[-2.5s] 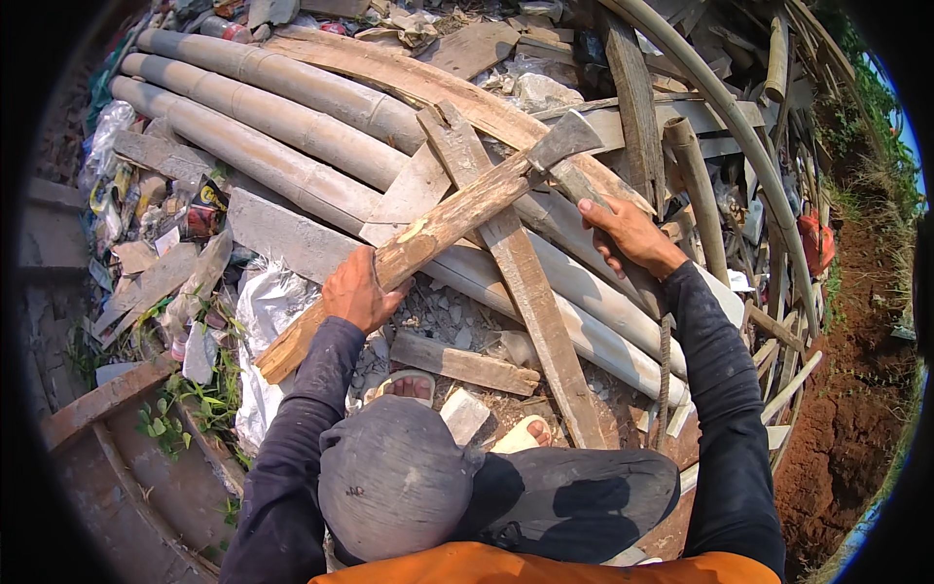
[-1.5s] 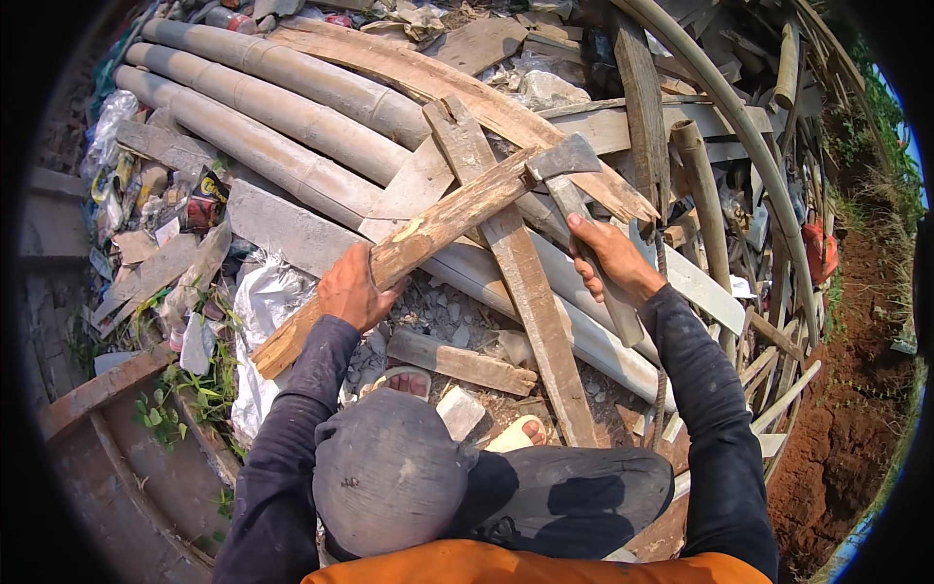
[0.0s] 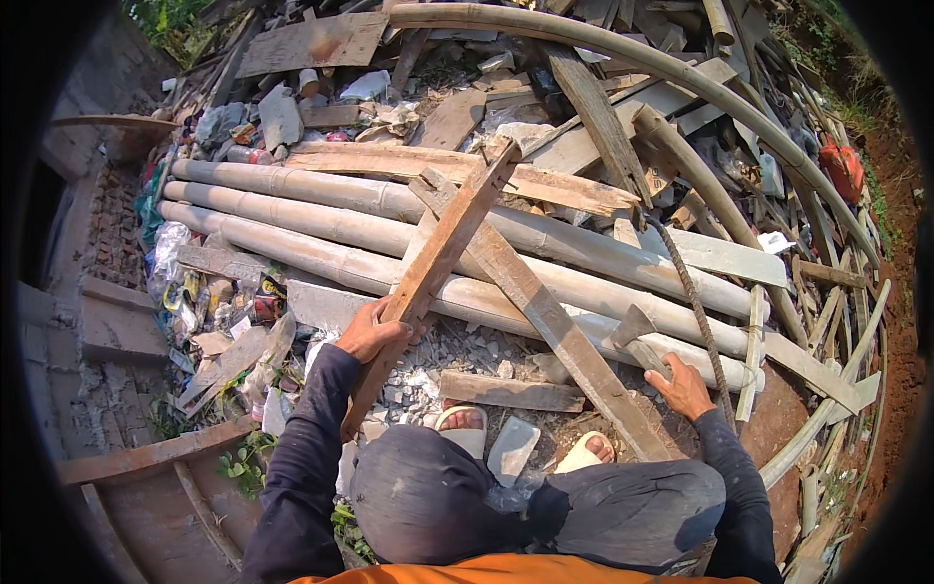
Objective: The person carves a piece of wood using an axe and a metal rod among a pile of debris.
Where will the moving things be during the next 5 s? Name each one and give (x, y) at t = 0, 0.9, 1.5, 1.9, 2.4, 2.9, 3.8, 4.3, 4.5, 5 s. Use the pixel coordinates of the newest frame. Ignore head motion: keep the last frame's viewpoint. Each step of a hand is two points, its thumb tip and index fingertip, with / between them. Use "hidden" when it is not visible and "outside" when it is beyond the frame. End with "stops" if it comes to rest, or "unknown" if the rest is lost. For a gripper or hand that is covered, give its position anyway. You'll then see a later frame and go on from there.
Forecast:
brown wooden beam: (430, 277) (432, 205) (387, 213) (393, 217) (395, 232) (397, 246) (394, 251) (369, 226) (362, 238) (343, 238)
ribbed metal pry rod: (700, 318) (689, 294) (720, 286) (585, 267) (551, 281) (455, 271) (444, 251) (415, 252) (402, 261) (616, 255)
left hand: (407, 331)/(413, 309) (426, 206)/(448, 196) (424, 242)/(396, 213) (442, 283)/(412, 247) (449, 296)/(416, 253) (452, 300)/(429, 263) (451, 315)/(419, 292) (352, 234)/(391, 244) (343, 233)/(378, 238) (313, 211)/(330, 205)
right hand: (648, 375)/(663, 368) (706, 358)/(719, 355) (725, 360)/(716, 386) (722, 405)/(731, 396) (712, 413)/(735, 405) (626, 388)/(650, 382) (665, 350)/(689, 349) (644, 364)/(660, 371) (639, 361)/(656, 363) (697, 359)/(693, 371)

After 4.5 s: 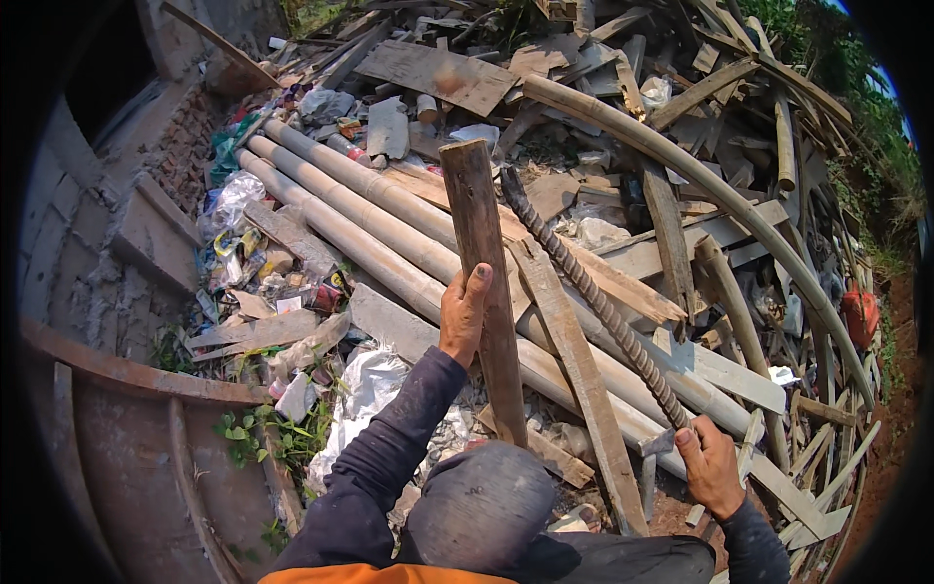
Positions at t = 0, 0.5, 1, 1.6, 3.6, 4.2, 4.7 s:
brown wooden beam: (486, 277) (490, 273) (511, 298) (556, 303) (591, 265) (578, 280) (488, 303)
axe with wooden handle: (649, 472) (649, 472) (649, 472) (651, 471) (876, 270) (717, 407) (695, 456)
ribbed metal pry rod: (606, 314) (701, 343) (705, 394) (640, 416) stops
left hand: (481, 267)/(492, 281) (492, 243)/(480, 239) (520, 250)/(501, 230) (582, 261)/(557, 238) (623, 269)/(605, 242) (584, 223)/(588, 235) (475, 208)/(477, 181)
right hand: (680, 431)/(684, 439) (713, 443)/(703, 457) (687, 437)/(695, 443) (638, 490)/(650, 483) (820, 329)/(828, 278) (707, 433)/(723, 425) (649, 457)/(668, 443)

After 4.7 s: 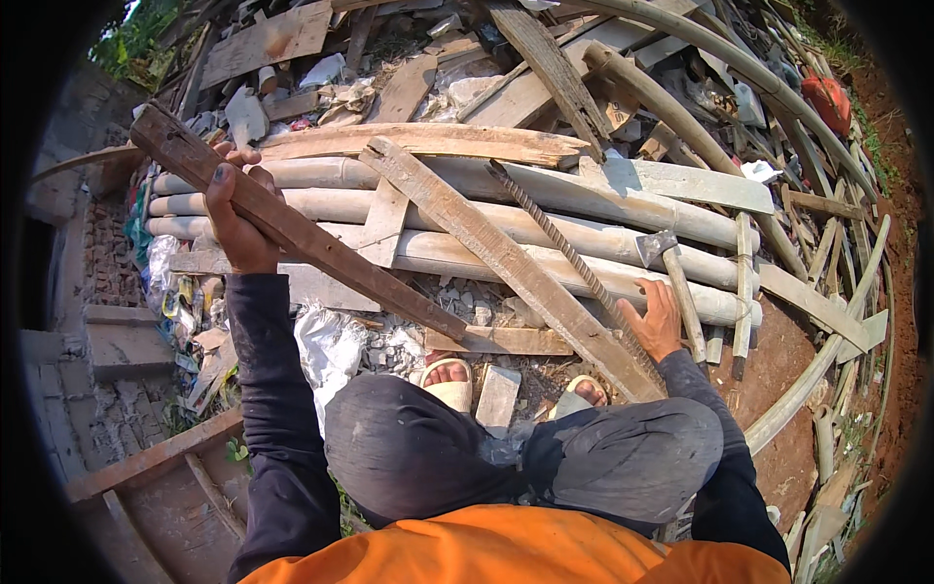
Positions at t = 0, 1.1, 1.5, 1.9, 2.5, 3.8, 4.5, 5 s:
brown wooden beam: (299, 234) (344, 264) (342, 254) (415, 279) (490, 261) (465, 289) (449, 272) (449, 272)
ribbed metal pry rod: (576, 263) (576, 263) (543, 256) (574, 272) (611, 267) (536, 267) (504, 259) (504, 256)
short pale wooden plank: (499, 342) (499, 342) (499, 342) (499, 342) (499, 342) (499, 342) (495, 340) (437, 353)
left hand: (221, 171)/(233, 141) (198, 224)/(223, 209) (228, 219)/(246, 211) (302, 211)/(328, 209) (438, 217)/(444, 231) (461, 272)/(446, 283) (472, 323)/(450, 288) (393, 388)/(389, 350)
right hand: (624, 305)/(640, 282) (656, 204)/(667, 165) (584, 345)/(600, 330) (618, 334)/(633, 334) (642, 344)/(650, 349) (602, 343)/(620, 340) (538, 324)/(556, 305) (542, 323)/(559, 306)

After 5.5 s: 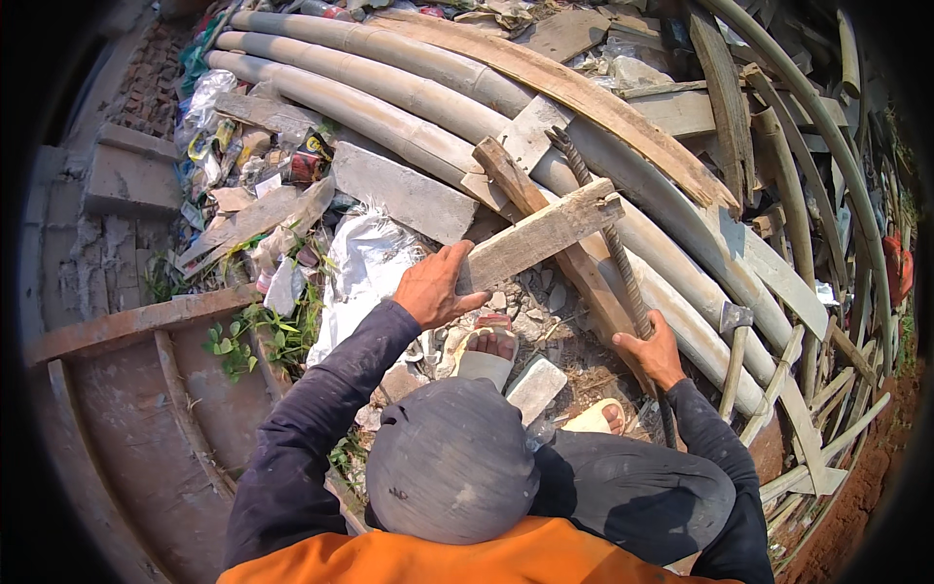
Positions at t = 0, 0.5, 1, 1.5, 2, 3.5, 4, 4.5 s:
ribbed metal pry rod: (625, 270) (706, 231) (665, 214) (681, 180) (683, 234) (640, 229) (662, 173) (661, 166)
short pale wooden plank: (525, 244) (534, 236) (497, 221) (517, 212) (511, 213) (521, 204) stops
left hand: (482, 295)/(467, 243) (497, 296)/(477, 244) (474, 271)/(454, 228) (489, 265)/(470, 221) (475, 262)/(458, 221) (475, 251)/(463, 206) (478, 246)/(462, 206) (477, 243)/(460, 200)
right hand: (617, 335)/(638, 328) (768, 364)/(777, 355) (803, 300)/(821, 278) (836, 264)/(872, 244) (800, 344)/(809, 296) (724, 356)/(740, 333) (812, 214)/(826, 229) (790, 219)/(819, 227)

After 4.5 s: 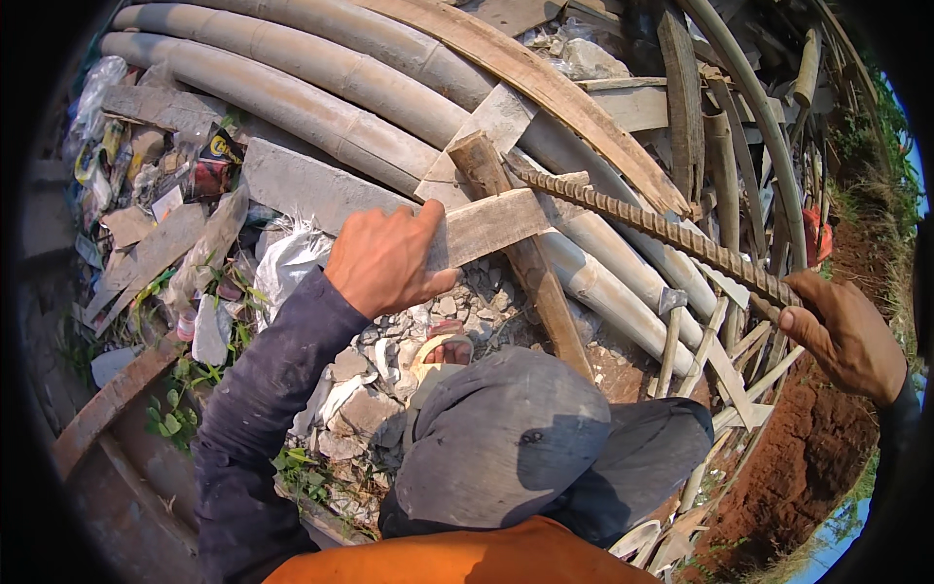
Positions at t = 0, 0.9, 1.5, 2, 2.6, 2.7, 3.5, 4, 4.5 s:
ribbed metal pry rod: (686, 241) (592, 278) (556, 265) (596, 336) (587, 378) (579, 379) (608, 402) stops
short pale wooden plank: (493, 223) (491, 240) (518, 248) (617, 315) stops
small white bucket: hidden hidden hidden (633, 532) (633, 532) (633, 532) (629, 528) (698, 462) (673, 430)
rusty nail: hidden hidden hidden hidden (702, 466) (698, 453) (692, 206) (717, 343) (702, 441)
left hand: (446, 273)/(420, 220) (429, 285)/(404, 225) (442, 222)/(439, 156) (471, 91)/(471, 87) (707, 460)/(702, 459) (701, 449)/(696, 448) (689, 215)/(676, 206) (716, 341)/(713, 337) (704, 428)/(711, 416)
right hand: (783, 315)/(792, 301) (634, 352)/(650, 340) (577, 332)/(589, 333) (570, 336)/(571, 337) (548, 348)/(554, 330) (539, 354)/(550, 340) (627, 514)/(636, 517) (674, 470)/(683, 468) (638, 433)/(654, 431)

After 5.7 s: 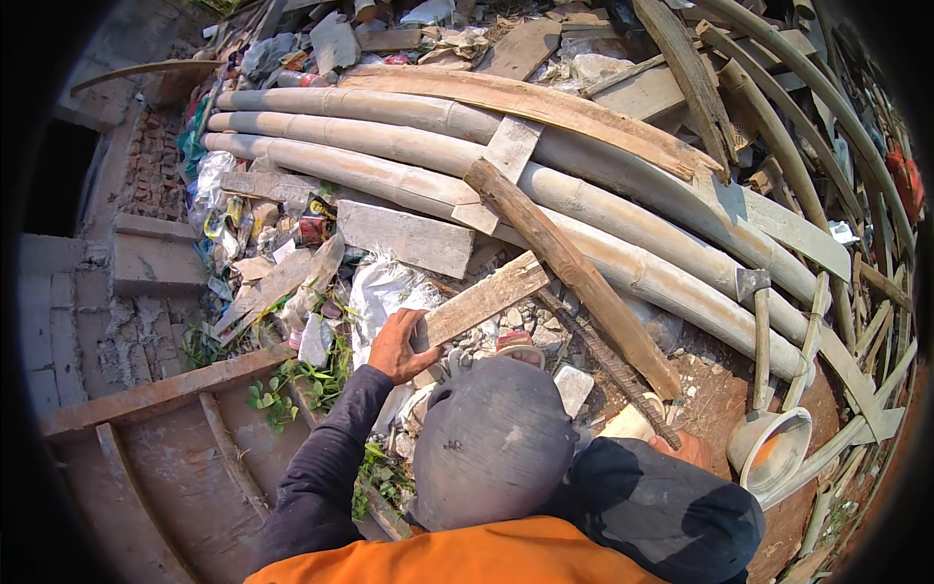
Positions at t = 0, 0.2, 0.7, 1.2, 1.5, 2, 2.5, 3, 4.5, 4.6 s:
brown wooden beam: (576, 272) (576, 272) (580, 272) (566, 271) (563, 263) (563, 263) (563, 263) (563, 263) (555, 280) (555, 281)
ribbed metal pry rod: (613, 372) (611, 385) (734, 317) (703, 301) (722, 277) (704, 323) (702, 406) (702, 387) (664, 365) (664, 366)
short pale wooden plank: (474, 304) (458, 311) (455, 312) (452, 313) (451, 314) (527, 343) (576, 340) (596, 337) (568, 344) (568, 344)
left hand: (437, 353)/(425, 317) (431, 321)/(422, 290) (566, 270)/(581, 254) (541, 285)/(572, 250) (463, 325)/(451, 277) (538, 367)/(542, 315) (590, 365)/(571, 325) (605, 358)/(586, 332) (561, 244)/(550, 233) (561, 244)/(550, 233)
right hand: (654, 441)/(671, 448) (678, 450)/(690, 459) (722, 459)/(723, 472) (725, 449)/(732, 463) (712, 425)/(713, 437) (742, 442)/(748, 450) (741, 465)/(756, 463) (757, 444)/(788, 450) (719, 459)/(739, 459) (719, 458)/(739, 457)

